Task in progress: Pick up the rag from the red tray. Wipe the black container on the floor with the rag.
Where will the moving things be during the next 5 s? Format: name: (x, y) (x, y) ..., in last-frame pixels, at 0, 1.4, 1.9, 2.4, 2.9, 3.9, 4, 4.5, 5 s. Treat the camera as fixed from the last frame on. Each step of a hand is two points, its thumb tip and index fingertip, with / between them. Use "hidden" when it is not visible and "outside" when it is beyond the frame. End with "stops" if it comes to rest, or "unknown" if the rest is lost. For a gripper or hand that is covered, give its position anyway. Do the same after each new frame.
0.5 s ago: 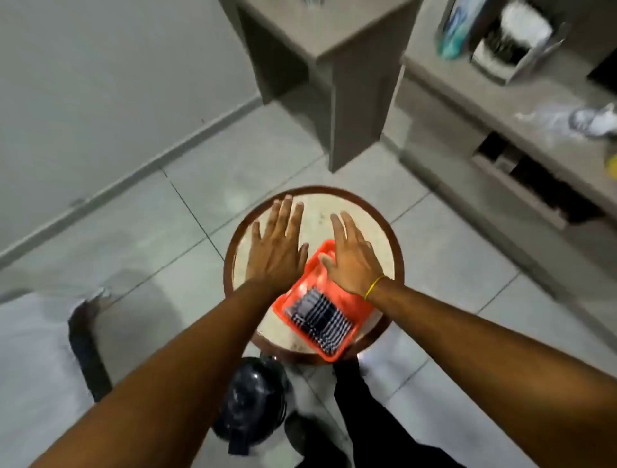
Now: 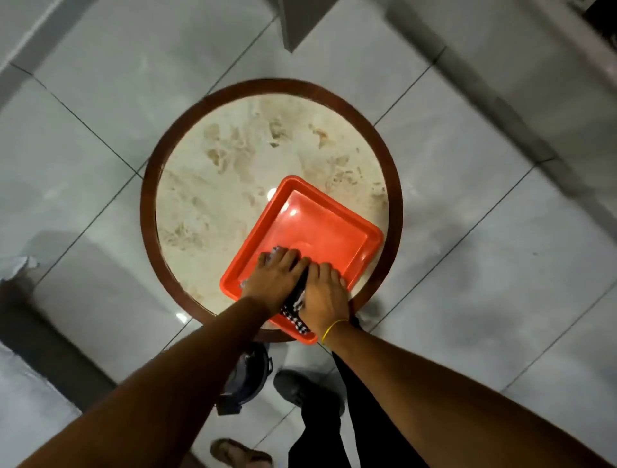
navy and white checkered rag: (294, 297) (199, 363) (196, 373) (216, 387) (197, 372) (225, 370) (226, 371) (231, 380) (213, 376)
left hand: (296, 281)/(303, 260) (216, 390)/(207, 372) (207, 409)/(225, 398) (212, 412)/(227, 402) (219, 410)/(225, 411) (215, 410)/(223, 408) (214, 410)/(221, 410) (216, 410)/(227, 405) (216, 407)/(223, 405)
right hand: (301, 307)/(312, 270) (230, 372)/(208, 363) (198, 377)/(189, 352) (227, 403)/(203, 402) (196, 388)/(180, 368) (249, 341)/(254, 374) unknown

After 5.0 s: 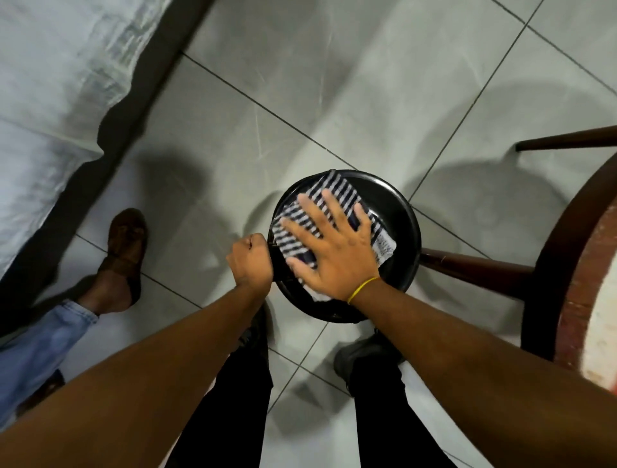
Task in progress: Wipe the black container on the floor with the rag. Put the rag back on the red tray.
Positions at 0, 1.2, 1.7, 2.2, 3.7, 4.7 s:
navy and white checkered rag: (331, 234) (370, 218) (344, 240) (315, 263) (350, 236) hidden
left hand: (255, 239)/(262, 252) (254, 243)/(262, 258) (254, 245)/(264, 258) (256, 240)/(270, 254) (387, 247)/(422, 218) unknown
right hand: (291, 256)/(288, 213) (332, 200)/(362, 173) unknown

